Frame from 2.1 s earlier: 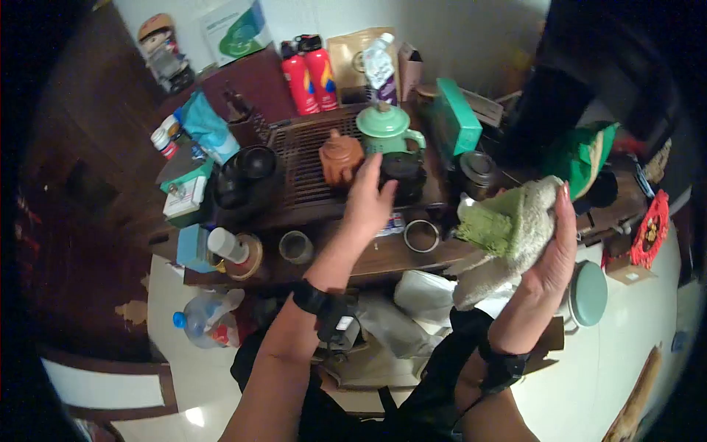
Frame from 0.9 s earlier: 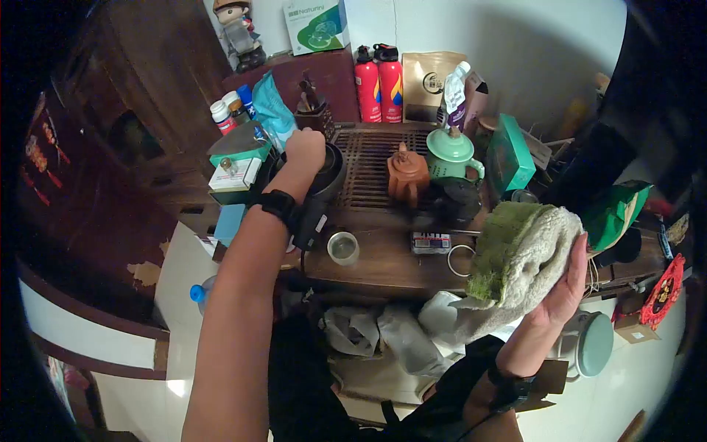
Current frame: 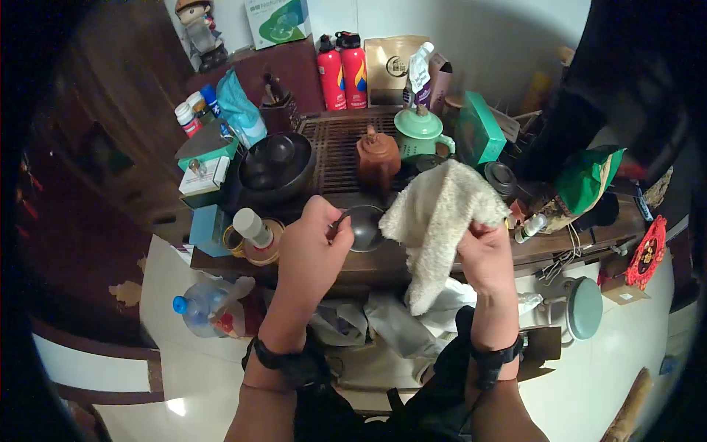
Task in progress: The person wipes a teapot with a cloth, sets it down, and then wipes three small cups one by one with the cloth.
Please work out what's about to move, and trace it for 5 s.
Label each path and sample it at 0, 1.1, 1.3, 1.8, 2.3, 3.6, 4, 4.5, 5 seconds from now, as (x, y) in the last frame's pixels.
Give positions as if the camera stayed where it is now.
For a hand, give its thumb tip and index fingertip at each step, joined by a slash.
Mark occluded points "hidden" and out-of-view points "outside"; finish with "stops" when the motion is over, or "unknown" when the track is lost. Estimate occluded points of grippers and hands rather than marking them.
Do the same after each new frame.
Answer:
white and green cloth: (440, 219) (420, 255) (414, 245) (418, 250) (420, 241) (414, 261) (410, 240) (436, 232) (422, 251)
small dark teacup: (362, 228) (398, 244) (393, 235) (399, 240) (401, 234) (392, 248) (389, 253) (396, 222) (392, 244)
left hand: (346, 221)/(336, 224) (392, 265)/(392, 223) (401, 260)/(391, 219) (401, 260)/(394, 223) (407, 256)/(399, 218) (385, 244)/(390, 229) (389, 249)/(396, 236) (380, 240)/(374, 208) (388, 260)/(385, 229)
right hand: (447, 223)/(448, 187) (412, 242)/(426, 252) (416, 235)/(421, 244) (423, 223)/(428, 213) (427, 228)/(434, 224) (426, 226)/(421, 224) (412, 240)/(413, 225) (426, 232)/(420, 217) (419, 240)/(416, 228)

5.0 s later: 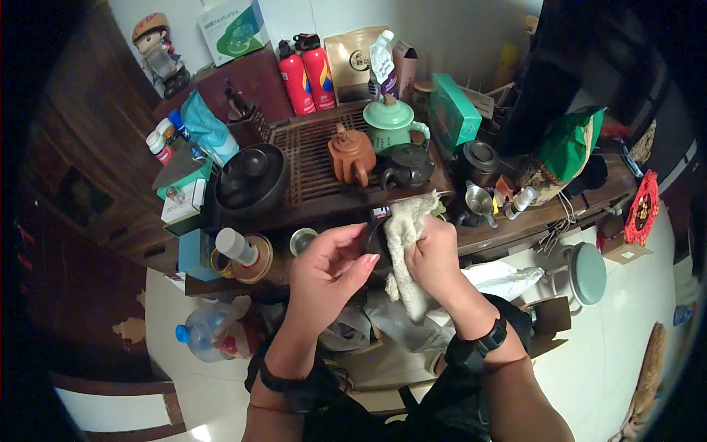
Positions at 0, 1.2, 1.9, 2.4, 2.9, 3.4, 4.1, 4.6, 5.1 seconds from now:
white and green cloth: (408, 245) (395, 224) (414, 236) (433, 221) (438, 209) (423, 239) (397, 221) stops
left hand: (372, 260)/(364, 228) (387, 267)/(373, 223) (377, 249)/(358, 219) (460, 267)/(435, 231) (461, 259)/(445, 224) (453, 265)/(439, 234) (431, 255)/(407, 220) unknown
right hand: (403, 234)/(398, 222) (397, 243)/(395, 231) (419, 239)/(421, 232) (440, 242)/(443, 237) (435, 231)/(439, 226) (435, 227)/(435, 222) (407, 224)/(406, 219) unknown

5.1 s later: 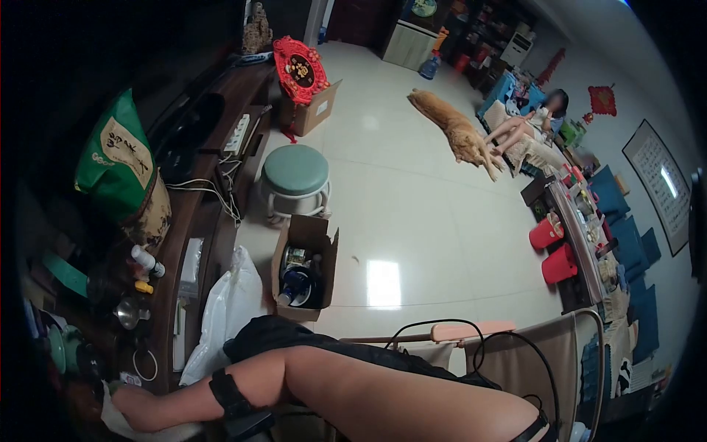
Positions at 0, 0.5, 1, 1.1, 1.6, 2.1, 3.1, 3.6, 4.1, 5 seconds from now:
white and green cloth: (123, 420) (122, 421) (137, 433) (136, 434) (141, 425) (120, 426) (132, 425) (131, 430) stops

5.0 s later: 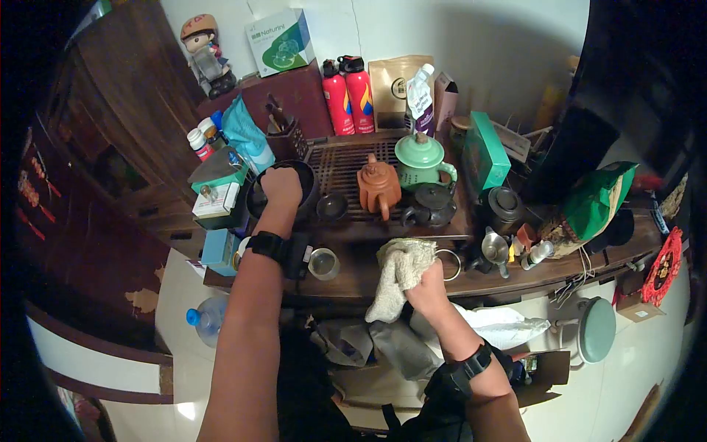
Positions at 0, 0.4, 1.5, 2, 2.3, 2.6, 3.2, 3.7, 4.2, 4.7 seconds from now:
white and green cloth: (400, 271) (401, 271) (448, 379) outside outside outside outside (439, 435) (414, 411) (422, 343)
small dark teacup: hidden hidden (407, 387) (394, 410) (386, 423) outside (391, 429) (379, 408) (381, 403) (390, 321)
left hand: (289, 180)/(287, 181) (288, 175)/(285, 175) (411, 402)/(416, 392) outside (377, 440)/(389, 418) outside outside/(388, 429) (383, 419)/(385, 406) (347, 400)/(354, 395) (362, 327)/(373, 314)
right hand: (394, 261)/(391, 252) (395, 261)/(391, 251) (440, 376)/(443, 360) outside outside outside outside outside/(425, 429) (414, 397)/(417, 369) (423, 316)/(417, 292)

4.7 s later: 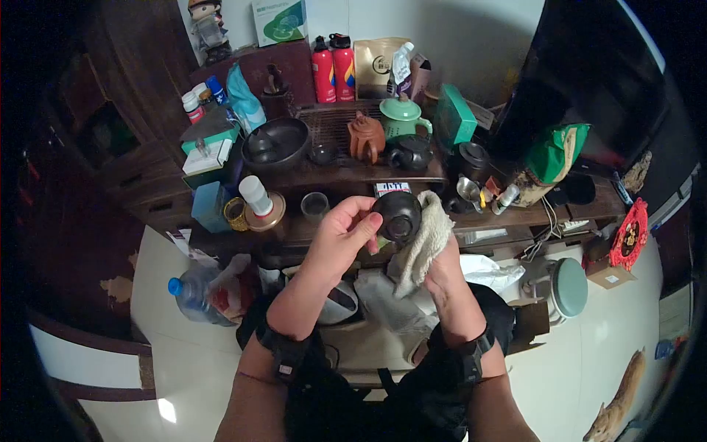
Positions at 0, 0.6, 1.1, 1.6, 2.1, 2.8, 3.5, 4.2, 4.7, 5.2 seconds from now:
white and green cloth: (424, 241) (388, 192) (395, 191) (401, 190) (388, 191) (376, 201) (384, 195) (373, 201) (407, 180) (382, 202)
small dark teacup: (397, 215) (362, 170) (366, 171) (369, 172) (362, 177) (348, 190) (361, 175) (347, 191) (338, 191) (360, 205)
left hand: (377, 214)/(383, 208) (344, 172)/(350, 171) (348, 176)/(357, 176) (346, 174)/(355, 169) (355, 175)/(361, 172) (344, 171)/(357, 170) (352, 173)/(365, 162) (332, 163)/(361, 175) (308, 165)/(341, 170) (350, 176)/(376, 182)
right hand: (424, 210)/(415, 196) (381, 178)/(377, 163) (380, 187)/(384, 163) (385, 188)/(386, 165) (378, 206)/(378, 178) (372, 211)/(367, 189) (369, 207)/(372, 182) (378, 208)/(374, 180) (401, 183)/(407, 157) (379, 204)/(377, 179)

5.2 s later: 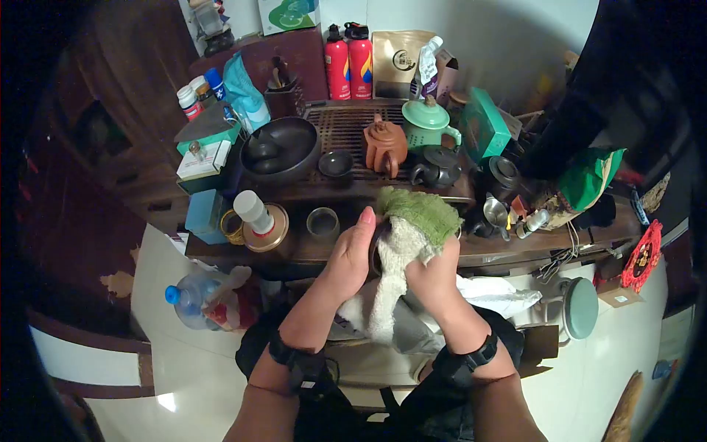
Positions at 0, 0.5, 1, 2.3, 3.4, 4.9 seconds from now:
white and green cloth: (405, 241) (421, 222) (429, 233) (422, 223) (459, 213) (492, 202)
small dark teacup: (379, 245) (366, 232) (396, 226) (394, 232) (370, 206) (317, 118)
left hand: (369, 210)/(399, 214) (325, 199)/(369, 201) (394, 237)/(398, 203) (404, 236)/(396, 215) (337, 188)/(364, 176) (348, 151)/(341, 142)
right hand: (401, 242)/(401, 212) (423, 220)/(420, 201) (405, 231)/(408, 212) (409, 230)/(411, 207) (466, 198)/(461, 190) (495, 189)/(495, 182)

